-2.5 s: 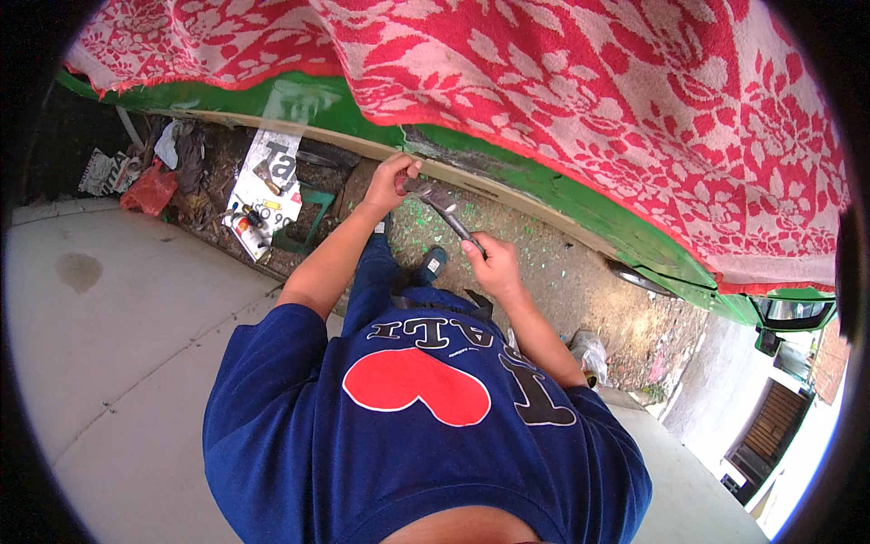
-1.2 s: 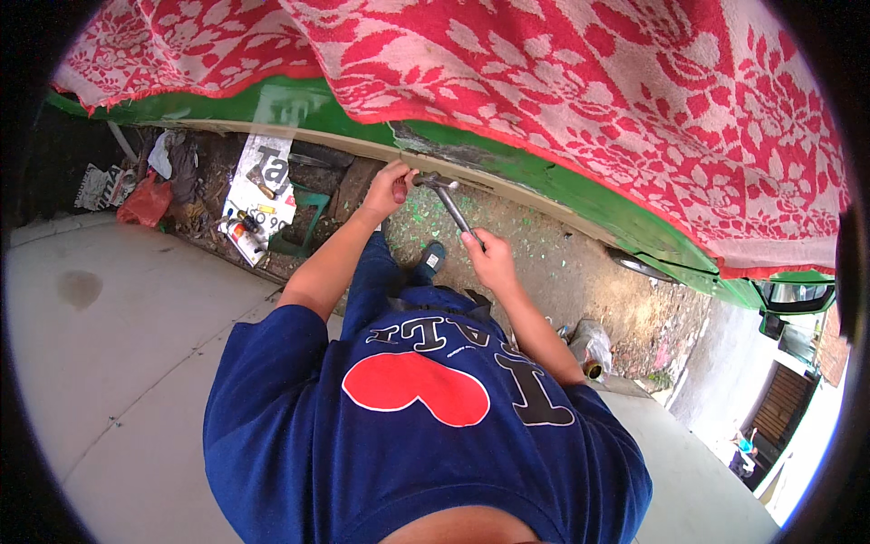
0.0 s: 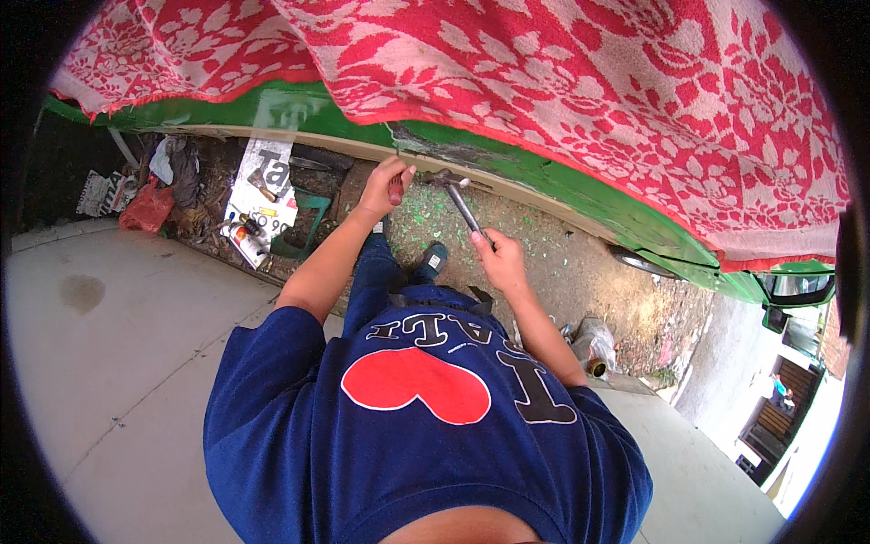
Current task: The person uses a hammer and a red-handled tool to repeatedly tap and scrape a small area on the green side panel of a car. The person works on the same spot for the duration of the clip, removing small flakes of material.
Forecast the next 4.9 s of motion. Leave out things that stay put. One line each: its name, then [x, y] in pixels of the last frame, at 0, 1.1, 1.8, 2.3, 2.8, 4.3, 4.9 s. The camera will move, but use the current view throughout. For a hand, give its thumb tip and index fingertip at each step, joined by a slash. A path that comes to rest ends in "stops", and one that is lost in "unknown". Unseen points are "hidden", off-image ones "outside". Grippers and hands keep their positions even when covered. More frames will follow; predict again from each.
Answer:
claw hammer: [461, 207] [451, 225] [426, 251] [441, 225] [428, 209] [446, 222] [423, 220]
red-handled chisel tool: [396, 188] [391, 195] [393, 179] [391, 176] [389, 164] [386, 191] [390, 184]
left hand: [412, 171]/[401, 176] [410, 173]/[400, 176] [409, 160]/[399, 168] [410, 162]/[398, 167] [407, 145]/[397, 158] [406, 171]/[396, 175] [409, 168]/[399, 171]
right hand: [474, 236]/[479, 248] [462, 251]/[467, 246] [447, 260]/[456, 248] [455, 240]/[461, 231] [447, 231]/[455, 220] [460, 244]/[466, 236] [452, 238]/[460, 227]

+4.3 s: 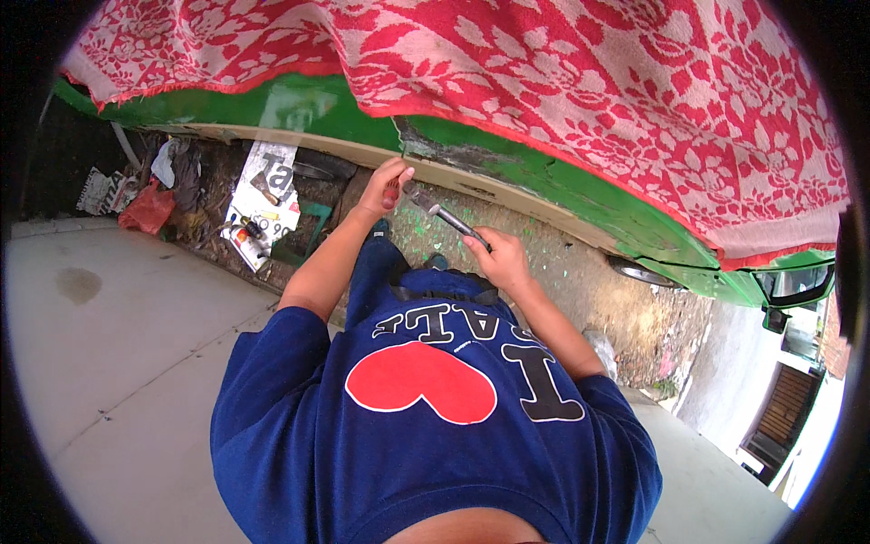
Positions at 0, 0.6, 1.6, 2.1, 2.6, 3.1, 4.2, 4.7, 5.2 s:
claw hammer: [453, 220] [430, 218] [443, 209] [441, 201] [502, 167] [508, 197] [485, 285] [480, 283] [455, 279]
red-handled chisel tool: [391, 192] [396, 185] [399, 167] [395, 161] [386, 181] [444, 194] [462, 217] [449, 222] [452, 219]
left hand: [412, 172]/[402, 177] [415, 169]/[405, 172] [414, 150]/[402, 161] [414, 146]/[401, 159] [405, 162]/[401, 168] [443, 191]/[457, 181] [454, 225]/[456, 209] [439, 228]/[442, 209] [439, 223]/[442, 205]
right hand: [467, 242]/[472, 234] [459, 236]/[466, 225] [463, 225]/[471, 216] [459, 216]/[464, 208] [506, 196]/[507, 199] [512, 226]/[513, 228] [467, 296]/[453, 302] [462, 294]/[447, 297] [436, 295]/[418, 296]

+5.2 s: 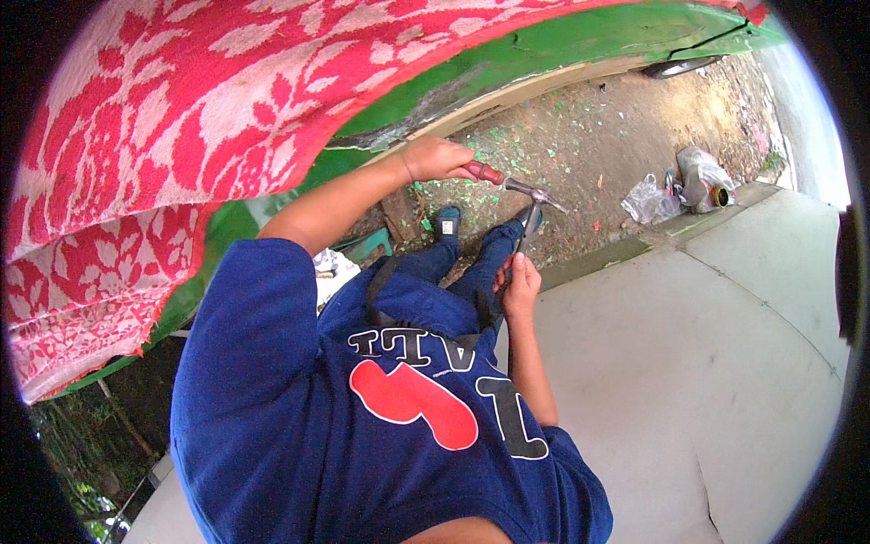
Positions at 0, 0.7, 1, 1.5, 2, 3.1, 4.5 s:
claw hammer: [530, 224] [550, 209] [556, 208] [569, 203] [574, 198] [525, 187] [544, 203]
red-handled chisel tool: [480, 170] [487, 150] [485, 149] [487, 149] [485, 142] [485, 132] [464, 154]
left hand: [472, 185]/[460, 166] [478, 158]/[467, 145] [477, 157]/[466, 145] [479, 158]/[467, 147] [477, 154]/[465, 142] [477, 148]/[467, 139] [458, 163]/[452, 155]
right hand: [524, 255]/[509, 266] [535, 237]/[517, 247] [539, 230]/[516, 241] [550, 226]/[528, 237] [551, 219]/[528, 231] [530, 220]/[512, 236] [535, 229]/[515, 244]

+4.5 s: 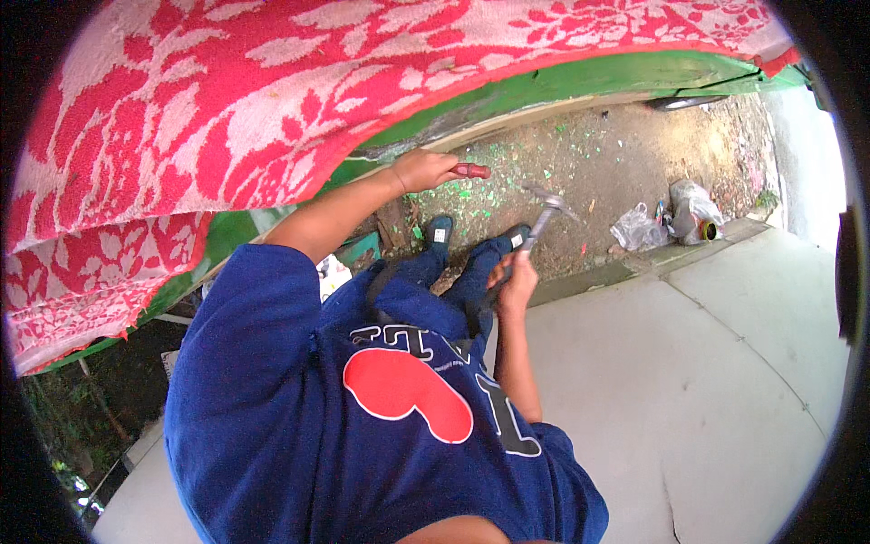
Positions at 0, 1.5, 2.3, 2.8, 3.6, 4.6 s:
claw hammer: [538, 226] [543, 241] [543, 242] [553, 245] [541, 227] [550, 205]
red-handled chisel tool: [465, 170] [480, 186] [482, 183] [482, 180] [486, 171] [489, 162]
left hand: [459, 179]/[453, 170] [471, 192]/[465, 181] [471, 190]/[464, 179] [472, 188]/[464, 178] [476, 180]/[468, 170] [475, 169]/[471, 161]
right hand: [527, 249]/[506, 261] [519, 258]/[497, 270] [528, 259]/[505, 271] [529, 256]/[506, 266] [534, 245]/[514, 254] [537, 224]/[518, 238]

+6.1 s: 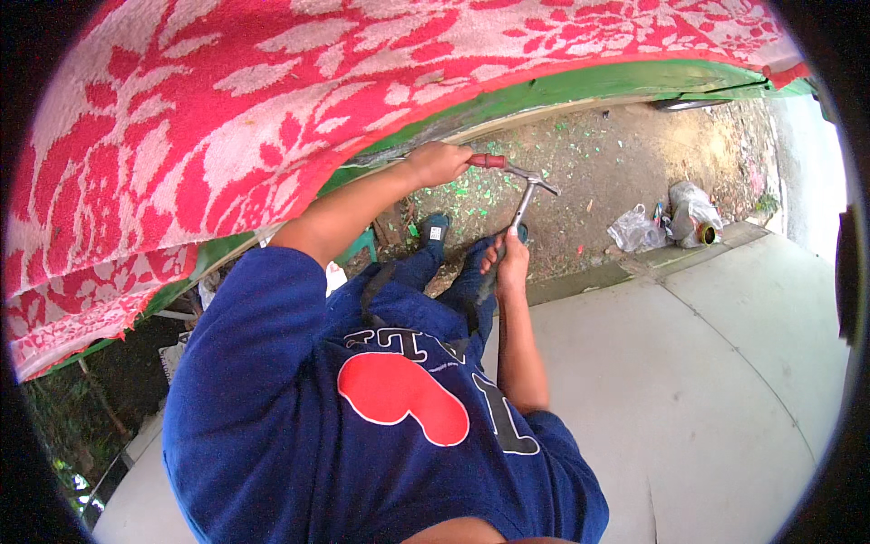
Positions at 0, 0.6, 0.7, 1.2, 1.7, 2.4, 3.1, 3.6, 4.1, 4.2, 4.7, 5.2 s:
claw hammer: [522, 205] [562, 218] [562, 220] [558, 239] [560, 243] [569, 257] [643, 238] [690, 188] [720, 190] [724, 185] [741, 138] [742, 117]
red-handled chisel tool: [481, 160] [475, 177] [484, 179] [471, 193] [467, 198] [467, 189] [505, 148] [521, 133] [531, 113] [536, 108] [595, 103] [642, 118]
left hand: [468, 163]/[462, 158] [460, 180]/[458, 174] [466, 181]/[464, 175] [457, 193]/[454, 185] [454, 200]/[450, 191] [455, 193]/[450, 185] [499, 159]/[491, 152] [526, 145]/[513, 141] [538, 126]/[526, 122] [544, 120]/[532, 115] [605, 115]/[595, 110] [651, 121]/[641, 120]
right hand: [526, 228]/[509, 244] [555, 238]/[533, 252] [553, 242]/[531, 255] [550, 258]/[528, 269] [550, 264]/[529, 275] [538, 278]/[538, 291] [607, 267]/[617, 266] [661, 211]/[669, 217] [689, 206]/[694, 216] [694, 202]/[699, 212] [727, 162]/[730, 166] [739, 143]/[738, 148]

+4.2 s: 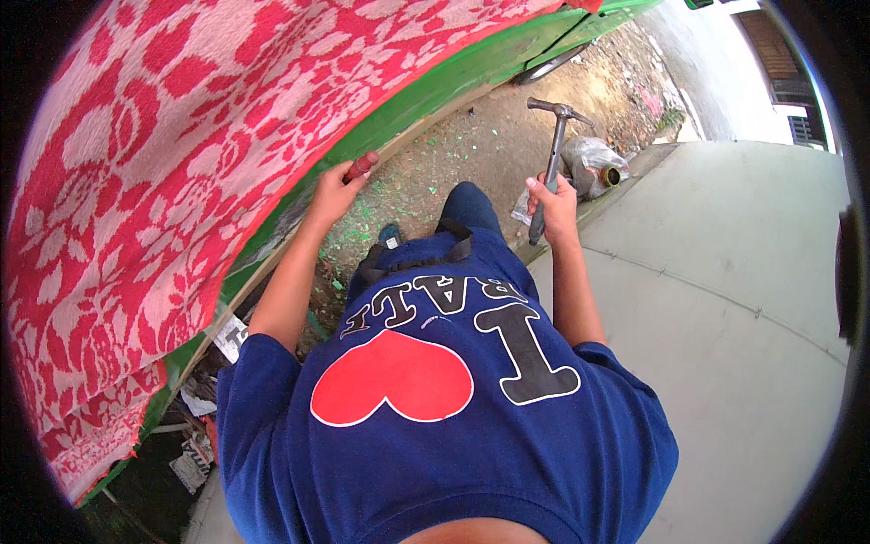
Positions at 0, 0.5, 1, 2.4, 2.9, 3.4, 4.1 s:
claw hammer: [556, 148] [572, 89] [570, 68] [591, 105] [594, 101] [592, 106] [589, 111]
red-handled chisel tool: [359, 167] [411, 136] [455, 128] [506, 108] [523, 104] stops
left hand: [368, 175]/[359, 174] [422, 142]/[415, 141] [467, 125]/[455, 130] [499, 107]/[508, 98] [515, 100]/[519, 92] [522, 95]/[530, 84] [515, 97]/[529, 86]
right hand: [528, 180]/[539, 185] [563, 121]/[570, 122] [573, 95]/[575, 100] [589, 135]/[595, 137] [592, 131]/[598, 133] unknown

